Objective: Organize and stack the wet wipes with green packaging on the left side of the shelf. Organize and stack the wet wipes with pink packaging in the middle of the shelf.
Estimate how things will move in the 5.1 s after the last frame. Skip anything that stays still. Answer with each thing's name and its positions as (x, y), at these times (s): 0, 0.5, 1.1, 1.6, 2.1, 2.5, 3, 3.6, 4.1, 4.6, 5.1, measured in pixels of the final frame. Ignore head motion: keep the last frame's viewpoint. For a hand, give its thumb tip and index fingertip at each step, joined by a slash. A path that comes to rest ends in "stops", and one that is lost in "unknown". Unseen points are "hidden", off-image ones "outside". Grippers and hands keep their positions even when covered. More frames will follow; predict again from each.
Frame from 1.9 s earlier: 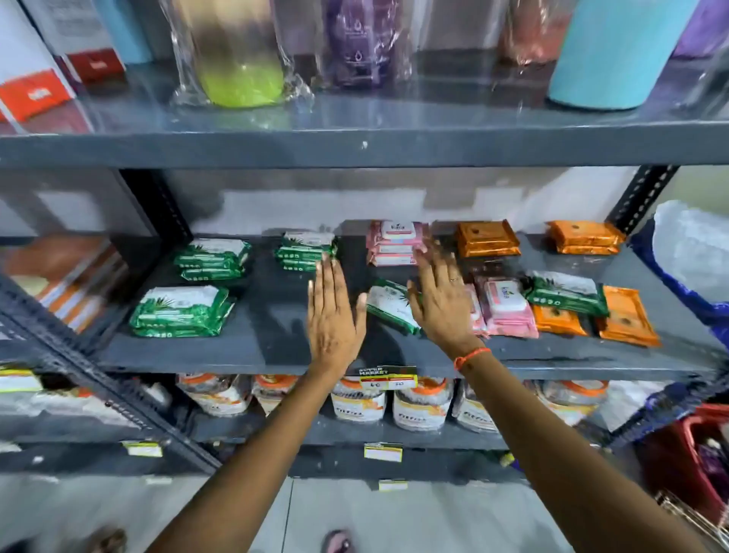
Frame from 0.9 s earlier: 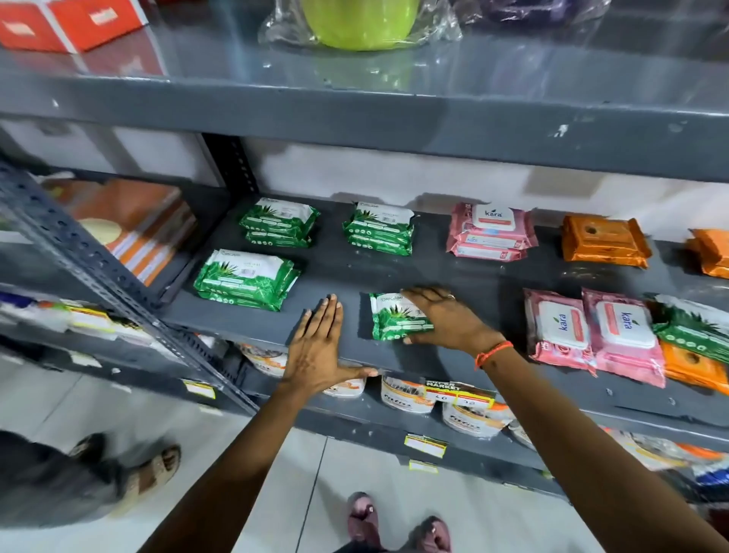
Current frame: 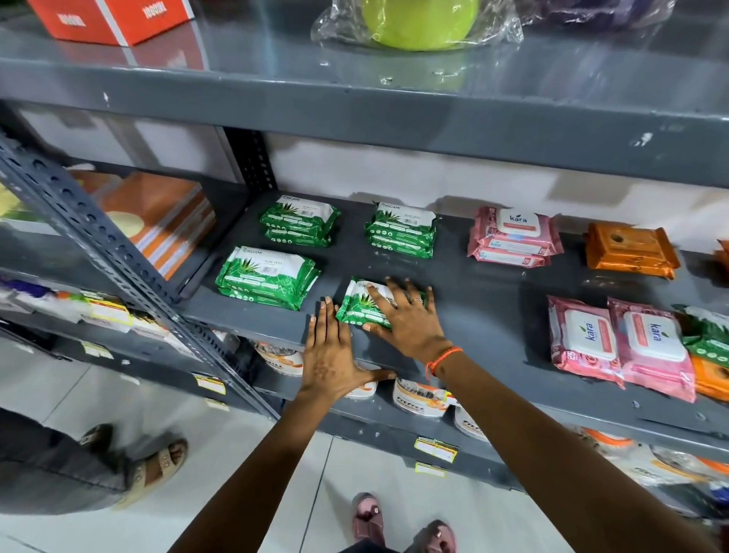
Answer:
green wet wipes pack: (711, 334) (711, 334) (708, 339) (640, 307) (411, 294) (384, 299) (380, 297) (385, 297) (386, 295) stops
pink wet wipes pack: (585, 339) (585, 339) (585, 339) (585, 339) (585, 339) (585, 339) (585, 339) (585, 339) (585, 339) (585, 339) (524, 338)
left hand: (395, 370)/(336, 310) (460, 360)/(416, 308) (540, 372)/(483, 319) (486, 359)/(450, 320) (355, 341)/(321, 308) (353, 342)/(325, 314) (346, 307)/(326, 277) (362, 287)/(357, 269) (362, 287)/(352, 271) (460, 320)/(445, 293) (481, 367)/(446, 335)
right hand: (366, 324)/(371, 283) (487, 316)/(497, 283) (707, 367)/(722, 320) (621, 320)/(643, 277) (391, 311)/(409, 267) (367, 318)/(380, 271) (372, 287)/(386, 254) (404, 295)/(424, 280) (413, 289)/(427, 279) (534, 326)/(556, 298) (526, 345)/(529, 309)

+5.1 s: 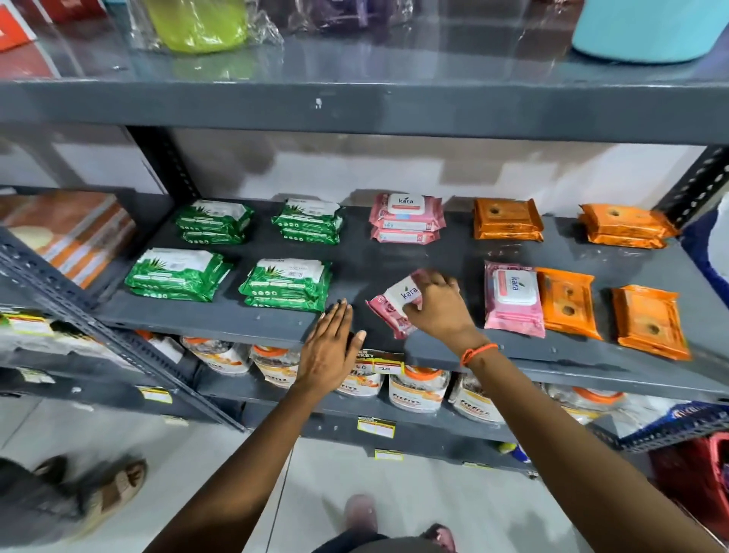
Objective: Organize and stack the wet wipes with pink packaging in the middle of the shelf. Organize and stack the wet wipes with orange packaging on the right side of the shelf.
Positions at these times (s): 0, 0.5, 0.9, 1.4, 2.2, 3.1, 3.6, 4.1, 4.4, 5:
pink wet wipes pack: (406, 301) (395, 294) (395, 295) (394, 299) (394, 299) (398, 307) (404, 304) (420, 307) stops
pink wet wipes pack: (515, 298) (515, 298) (515, 298) (503, 297) (399, 277) (399, 280) (406, 277) (414, 279) stops
orange wet wipes pack: (567, 302) (567, 302) (567, 302) (567, 302) (567, 302) (567, 302) (567, 302) (582, 302) (570, 299) (547, 303)
left hand: (364, 329)/(345, 309) (367, 333)/(344, 314) (368, 336)/(346, 312) (369, 336)/(345, 311) (369, 335)/(345, 308) (368, 270)/(361, 266) (375, 270)/(366, 266) (430, 281)/(394, 260) (504, 324)/(482, 291) (496, 336)/(464, 321)
right hand: (406, 307)/(412, 277) (391, 314)/(395, 271) (398, 302)/(405, 262) (474, 305)/(499, 276) (398, 305)/(409, 248) (429, 267)/(441, 263) (436, 265)/(432, 266) (526, 293)/(560, 274) (533, 316)/(574, 291) (533, 317)/(524, 269)

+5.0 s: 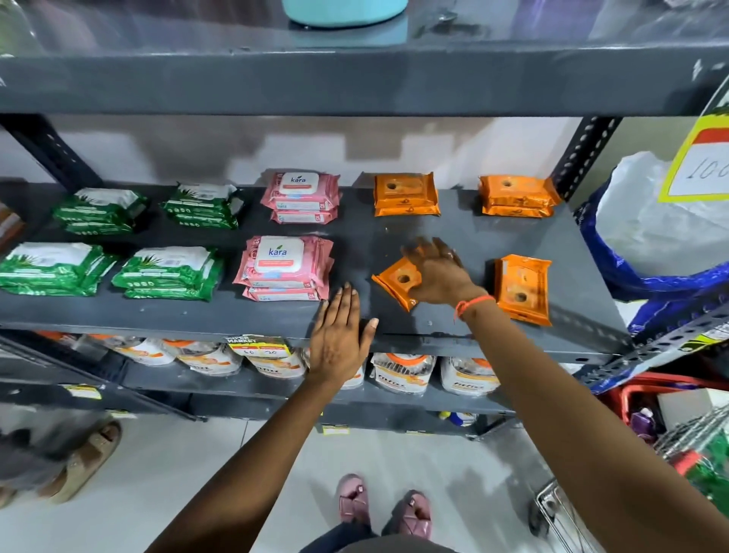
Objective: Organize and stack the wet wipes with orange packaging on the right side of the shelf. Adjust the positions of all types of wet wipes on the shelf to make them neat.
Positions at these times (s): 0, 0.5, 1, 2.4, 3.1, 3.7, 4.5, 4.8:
orange wet wipes pack: (523, 288) (523, 288) (525, 289) (406, 274) (409, 271) stops
left hand: (369, 314)/(350, 299) (370, 315)/(349, 299) (373, 315)/(350, 299) (371, 317)/(350, 303) (383, 269)/(373, 257) (389, 268)/(376, 256) (277, 243)/(254, 228) (261, 254)/(257, 255)
right hand: (410, 292)/(407, 245) (398, 299)/(409, 257) (483, 288)/(513, 264) (403, 295)/(407, 252) (435, 268)/(437, 265) (446, 266)/(445, 258) (328, 247)/(333, 246) (307, 250)/(316, 253)

